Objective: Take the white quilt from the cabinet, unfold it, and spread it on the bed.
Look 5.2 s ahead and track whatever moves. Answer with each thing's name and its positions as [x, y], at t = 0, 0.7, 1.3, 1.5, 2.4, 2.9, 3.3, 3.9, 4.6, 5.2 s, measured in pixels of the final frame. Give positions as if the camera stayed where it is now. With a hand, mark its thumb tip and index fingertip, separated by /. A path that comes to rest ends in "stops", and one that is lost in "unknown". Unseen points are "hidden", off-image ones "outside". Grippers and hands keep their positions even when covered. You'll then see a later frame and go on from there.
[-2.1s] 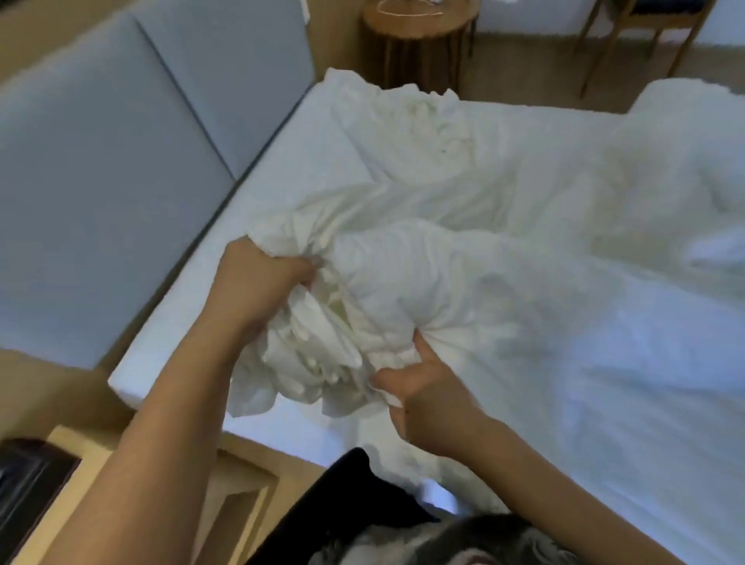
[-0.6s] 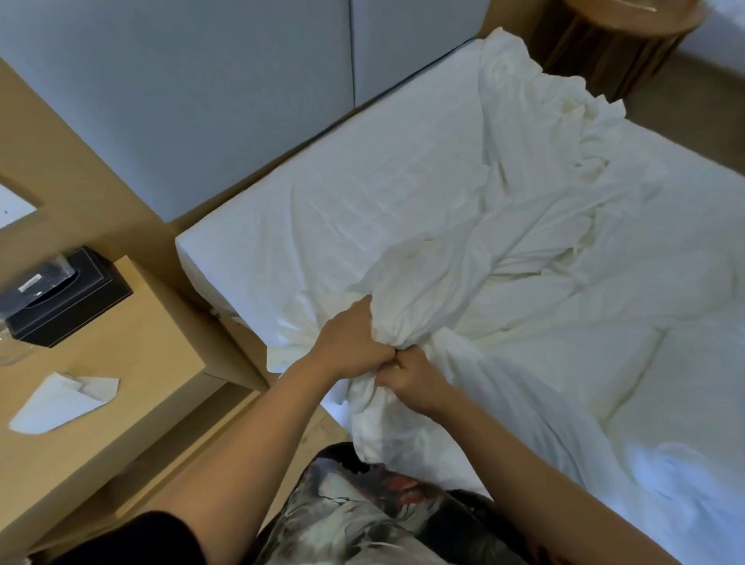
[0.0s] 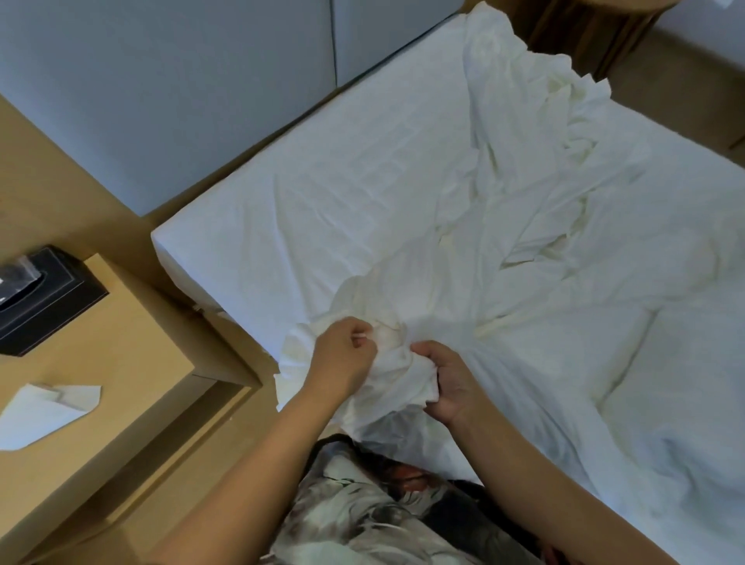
white duvet cover: [495, 221] [485, 220] [489, 222] [487, 225] [488, 229] [491, 230] [502, 232] [505, 233] stops
white quilt: [629, 367] [624, 365] [634, 364] [627, 367] [626, 371] [622, 372] [639, 377] [638, 381] [639, 383] [634, 385]
left hand: [372, 338]/[378, 328] [377, 356]/[369, 331] [378, 310]/[384, 305] [371, 336]/[352, 333] [376, 312]/[362, 335] [413, 336]/[397, 327] [410, 327]/[406, 316] [387, 354]/[389, 362] [360, 348]/[366, 353] [363, 343]/[377, 331]
right hand: [405, 353]/[392, 353] [413, 369]/[381, 349] [418, 386]/[391, 355] [422, 381]/[393, 353] [401, 374]/[385, 369] [426, 379]/[391, 358] [430, 392]/[397, 367] [418, 378]/[404, 364] [456, 403]/[415, 372] [423, 381]/[415, 370]

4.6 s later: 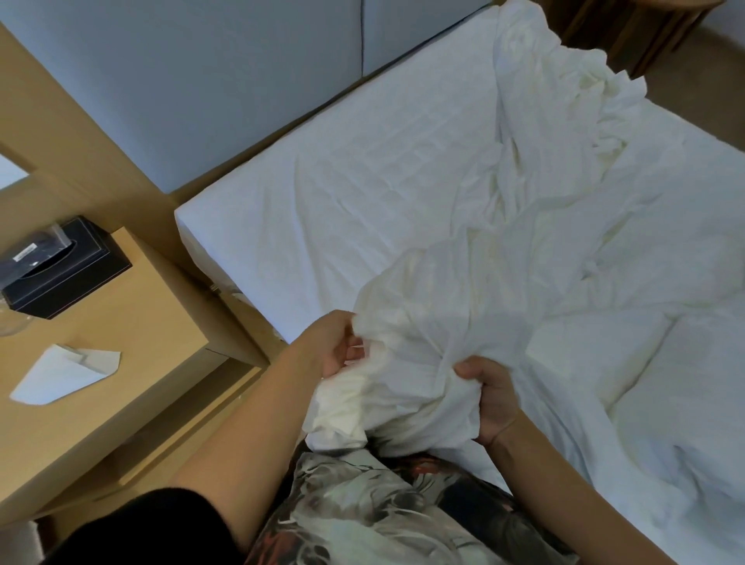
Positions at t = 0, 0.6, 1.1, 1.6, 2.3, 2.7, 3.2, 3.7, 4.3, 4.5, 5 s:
white duvet cover: [518, 221] [520, 228] [512, 228] [508, 229] [507, 231] [510, 229] [513, 229] [511, 232] [511, 234] stops
white quilt: [646, 379] [641, 382] [633, 386] [626, 381] [629, 382] [632, 380] [630, 380] [629, 382] [636, 387] [637, 387] [644, 394]
left hand: [367, 330]/[372, 335] [370, 324]/[384, 313] [395, 356]/[396, 349] [374, 374]/[366, 379] [395, 338]/[393, 346] [382, 325]/[387, 350] [389, 343]/[385, 350] [394, 337]/[375, 349] [397, 371]/[381, 367] [382, 344]/[376, 356] [399, 358]/[389, 363]
right hand: [457, 384]/[418, 354] [427, 366]/[419, 355] [424, 382]/[395, 365] [442, 373]/[414, 343] [419, 379]/[394, 361] [400, 375]/[391, 373] [412, 389]/[407, 379] [407, 386]/[404, 372] [414, 371]/[411, 373] [421, 352]/[413, 352] [419, 360]/[409, 360]

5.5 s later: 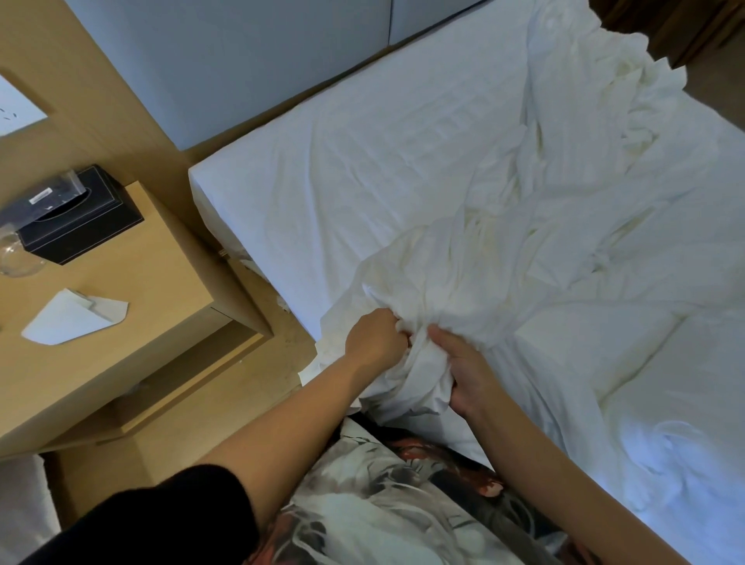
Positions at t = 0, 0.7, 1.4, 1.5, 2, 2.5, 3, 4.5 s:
white duvet cover: [536, 215] [546, 207] [565, 200] [565, 203] [554, 225] [518, 202] [433, 147] [363, 114]
white quilt: [646, 379] [658, 371] [712, 392] [707, 396] [692, 417] [624, 330] [515, 224] [452, 178]
left hand: [398, 328]/[396, 342] [421, 279]/[407, 300] [412, 170]/[407, 173] [415, 183]/[414, 184] [385, 228]/[383, 230] [342, 272]/[312, 258] [321, 169]/[324, 173] [248, 124]/[232, 116]
right hand: [423, 330]/[412, 330] [434, 271]/[425, 272] [484, 313]/[493, 306] [481, 310]/[492, 303] [469, 360]/[492, 380] [363, 268]/[383, 231] [321, 150]/[333, 163] [306, 147]/[358, 148]

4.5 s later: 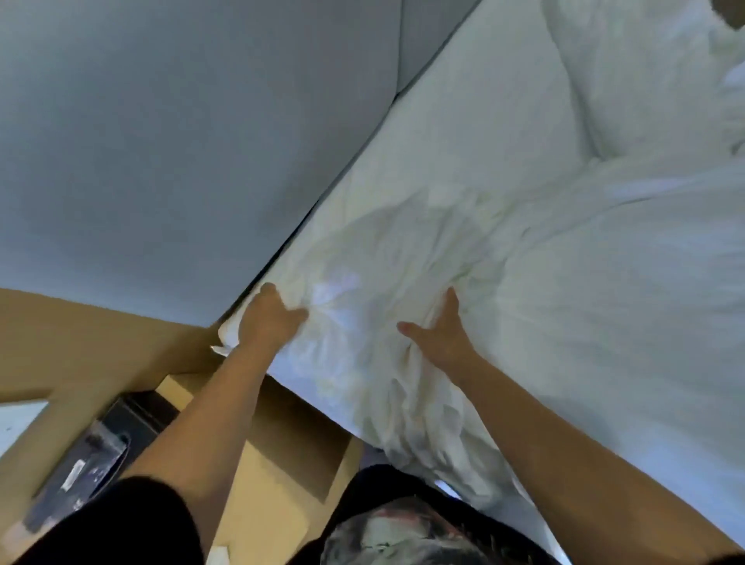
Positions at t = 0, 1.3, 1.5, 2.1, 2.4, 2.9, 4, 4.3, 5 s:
white duvet cover: [448, 245] [431, 286] [455, 295] [460, 301] [477, 316] [493, 327] [555, 348] [561, 350] [609, 389]
white quilt: [640, 338] [640, 352] [693, 381] [717, 426] [726, 437] outside outside outside outside
left hand: [309, 307]/[279, 295] [291, 265]/[284, 257] [288, 274]/[281, 267] [450, 376]/[429, 404] [498, 381]/[486, 413] [465, 384]/[453, 380] [470, 364]/[481, 357] [494, 406]/[455, 395] [627, 491]/[634, 485]
right hand: [398, 319]/[451, 285] [459, 429]/[457, 416] [545, 446]/[548, 455] [509, 441]/[501, 434] [519, 488]/[508, 470] [571, 464]/[553, 459] outside [655, 554]/[661, 535] outside

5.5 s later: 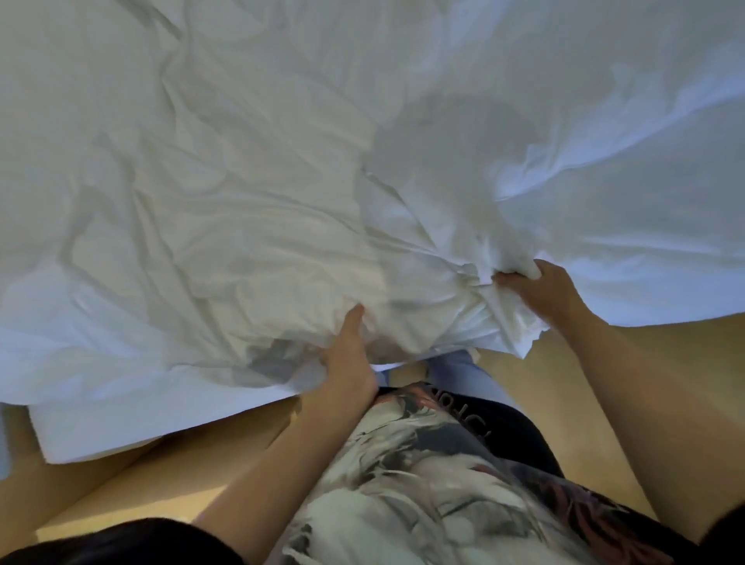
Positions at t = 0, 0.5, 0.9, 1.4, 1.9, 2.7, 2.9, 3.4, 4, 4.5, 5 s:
white duvet cover: [244, 215] [377, 226] [446, 192] [496, 188] outside outside outside outside outside outside outside
white quilt: [582, 146] [635, 144] outside outside outside outside outside outside outside stops
left hand: [365, 302]/[360, 315] [425, 261]/[432, 270] [408, 271]/[401, 278] [556, 257]/[526, 291] [606, 218]/[624, 209] [720, 170]/[693, 193] [708, 180]/[670, 197] [702, 140]/[680, 139] outside outside outside
right hand: [493, 273]/[505, 280] [513, 268]/[517, 287] [670, 235]/[687, 249] [652, 252]/[651, 260] outside outside outside outside outside outside outside

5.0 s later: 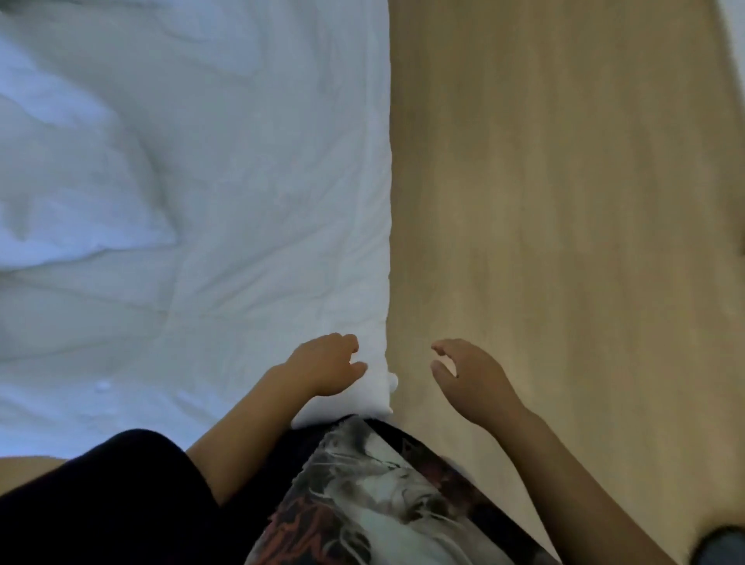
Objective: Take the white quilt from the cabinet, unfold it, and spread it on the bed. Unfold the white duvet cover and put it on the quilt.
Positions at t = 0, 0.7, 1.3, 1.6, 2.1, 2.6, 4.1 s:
left hand: [365, 356]/[354, 341] [529, 128]/[506, 134] outside outside outside outside outside
right hand: [434, 355]/[432, 336] [580, 117]/[566, 118] outside outside outside outside outside

